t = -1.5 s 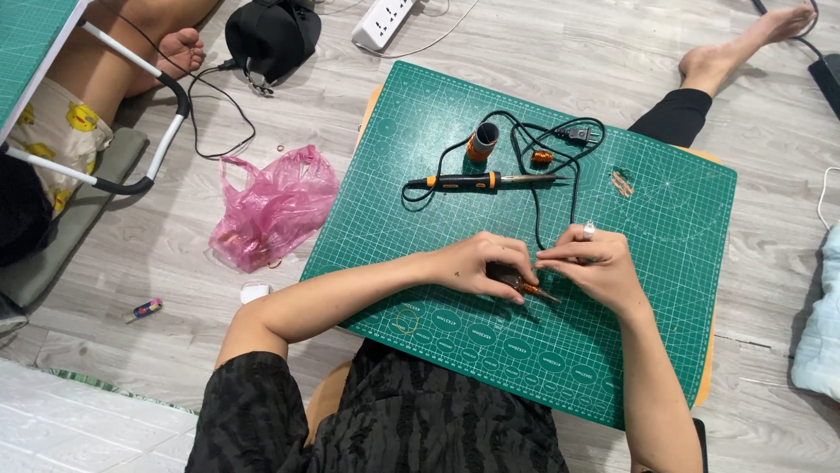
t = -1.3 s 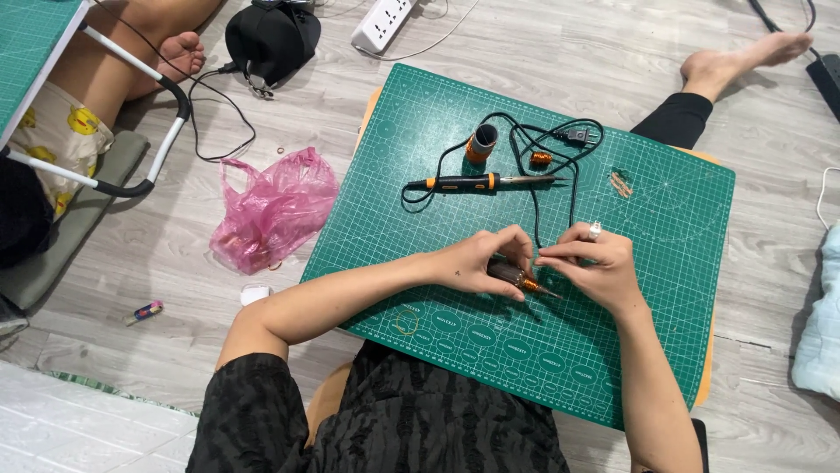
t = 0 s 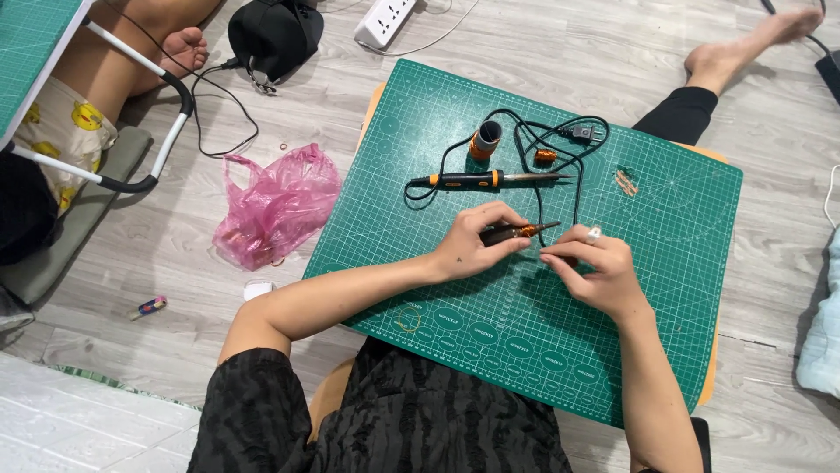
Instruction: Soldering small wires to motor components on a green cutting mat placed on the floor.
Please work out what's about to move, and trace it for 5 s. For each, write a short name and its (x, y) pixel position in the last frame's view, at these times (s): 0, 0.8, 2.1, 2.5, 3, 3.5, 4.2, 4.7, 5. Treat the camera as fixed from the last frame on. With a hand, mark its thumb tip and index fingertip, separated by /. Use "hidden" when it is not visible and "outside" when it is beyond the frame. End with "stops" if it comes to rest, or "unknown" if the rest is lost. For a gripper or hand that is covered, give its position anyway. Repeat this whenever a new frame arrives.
brown and orange screwdriver: (509, 234) (516, 251) (517, 248) (518, 248) (521, 246) (518, 247) (524, 239) (523, 239) (514, 240)
left hand: (527, 243)/(525, 226) (529, 262)/(531, 246) (524, 268)/(523, 243) (526, 268)/(529, 237) (526, 238)/(534, 239) (521, 224)/(528, 234) (529, 249)/(534, 223) (520, 231)/(534, 224) (527, 238)/(530, 247)
right hand: (545, 251)/(545, 257) (550, 251)/(542, 250) (540, 248)/(530, 230) (540, 249)/(532, 233) (542, 244)/(540, 235) (539, 244)/(545, 244) (546, 238)/(546, 235) (542, 239)/(542, 225) (534, 243)/(535, 235)

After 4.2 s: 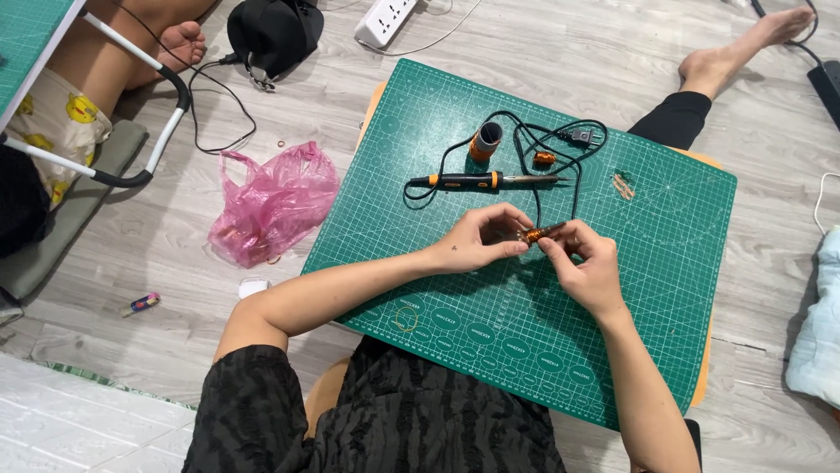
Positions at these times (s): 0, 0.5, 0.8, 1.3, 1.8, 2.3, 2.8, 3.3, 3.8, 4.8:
brown and orange screwdriver: (521, 238) (520, 238) (511, 239) (510, 236) (509, 236) (485, 224) stops
left hand: (526, 248)/(531, 222) (517, 230)/(531, 223) (524, 238)/(527, 246) (520, 236)/(522, 251) (524, 236)/(518, 253) (496, 193)/(503, 218) (489, 182)/(499, 207) stops
right hand: (543, 237)/(543, 234) (539, 239)/(539, 224) (530, 243)/(532, 234) (531, 245)/(526, 229) (531, 246)/(527, 227) (518, 259)/(515, 263) (496, 265)/(500, 266) (486, 284)/(488, 285) (478, 302)/(473, 289) (487, 271)/(510, 279)

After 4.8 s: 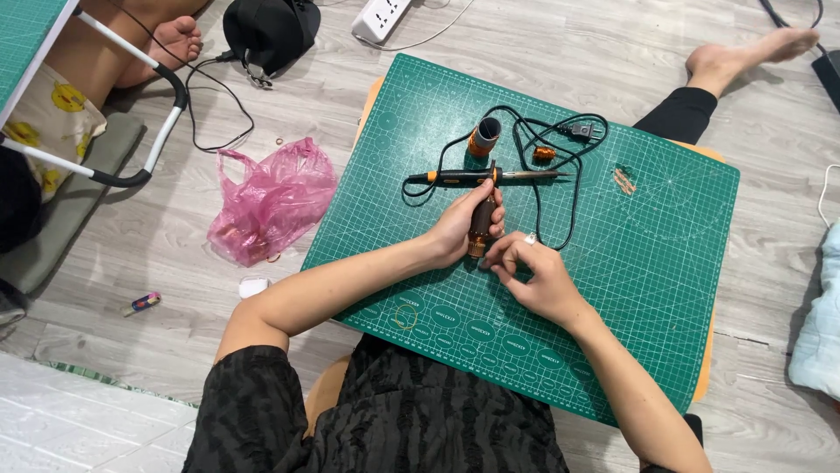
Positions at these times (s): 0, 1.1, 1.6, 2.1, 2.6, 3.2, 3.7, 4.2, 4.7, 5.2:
right hand: (489, 268)/(512, 277) (577, 230)/(571, 235) (509, 251)/(507, 246) (500, 246)/(496, 246) (488, 278)/(480, 284) (515, 255)/(511, 257) (539, 255)/(524, 262) (534, 241)/(532, 234) (521, 244)/(509, 243) (484, 269)/(479, 270)

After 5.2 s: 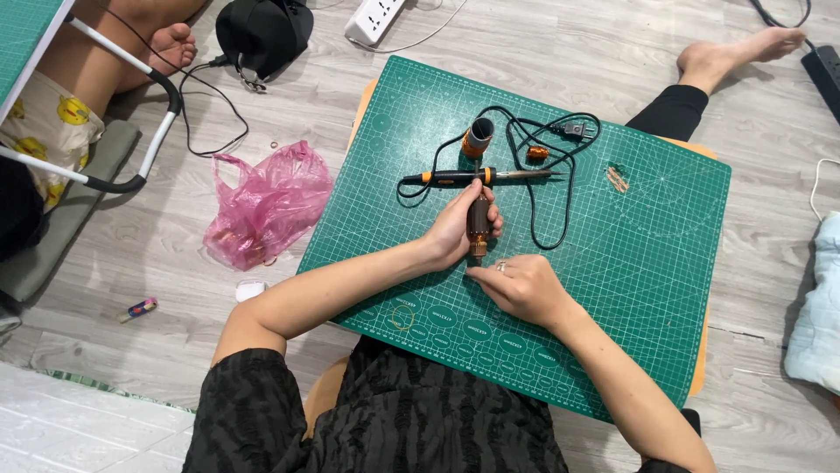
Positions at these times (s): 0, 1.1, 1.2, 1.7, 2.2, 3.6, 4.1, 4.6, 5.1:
right hand: (480, 268)/(475, 269) (516, 235)/(507, 227) (523, 237)/(511, 230) (509, 251)/(503, 252) (483, 267)/(479, 272) (537, 237)/(535, 236) (549, 220)/(545, 224) (511, 238)/(507, 236) (486, 269)/(486, 275)

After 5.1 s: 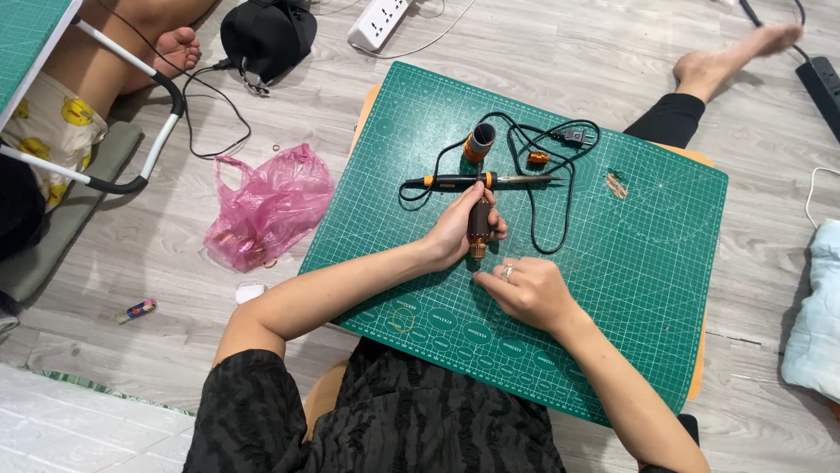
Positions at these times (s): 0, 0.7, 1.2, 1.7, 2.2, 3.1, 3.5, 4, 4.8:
brown and orange screwdriver: (479, 218) (477, 220) (476, 220) (477, 223) (478, 223) (473, 215) (472, 219) (469, 214) (447, 183)
thin bare wire: hidden hidden hidden hidden hidden hidden hidden (693, 249) (632, 214)
left hand: (475, 181)/(490, 199) (477, 180)/(491, 203) (476, 181)/(490, 202) (481, 184)/(493, 206) (481, 184)/(494, 206) (466, 178)/(482, 198) (468, 180)/(483, 201) (479, 182)/(486, 205) (454, 154)/(459, 175)
right hand: (485, 271)/(485, 277) (563, 222)/(557, 225) (534, 230)/(526, 228) (514, 236)/(506, 220) (510, 240)/(509, 226) (472, 278)/(470, 283) (548, 240)/(526, 232) (745, 212)/(717, 223) (608, 214)/(616, 220)

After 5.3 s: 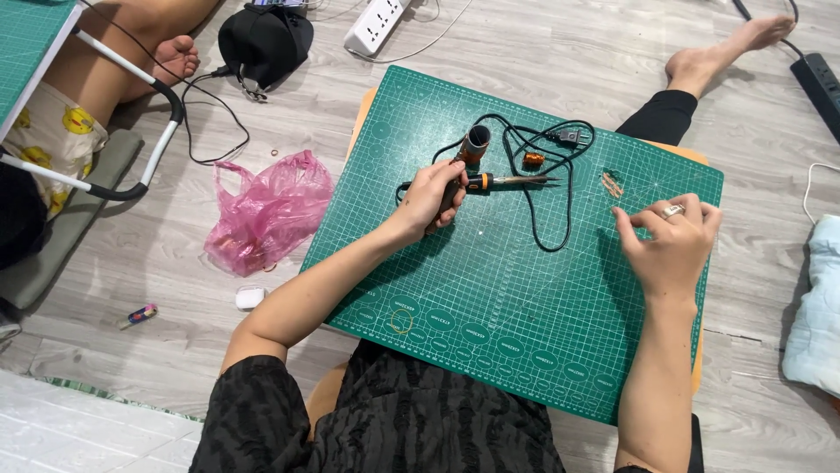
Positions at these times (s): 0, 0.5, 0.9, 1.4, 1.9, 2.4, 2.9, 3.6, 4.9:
brown and orange screwdriver: (449, 191) (455, 202) (477, 231) (479, 233) (479, 237) (482, 234) (494, 257) (498, 264) (489, 246)
left hand: (458, 163)/(463, 183) (470, 179)/(471, 201) (497, 228)/(490, 244) (498, 233)/(490, 248) (495, 231)/(489, 250) (498, 229)/(498, 238) (511, 261)/(506, 256) (516, 274)/(515, 258) (505, 230)/(504, 232)
right hand: (622, 206)/(631, 223) (630, 204)/(640, 233) (538, 239)/(538, 237) (513, 249)/(503, 243) (506, 253)/(490, 244) (521, 247)/(504, 239) (515, 253)/(518, 245) (527, 239)/(531, 244) (527, 246)/(513, 243)

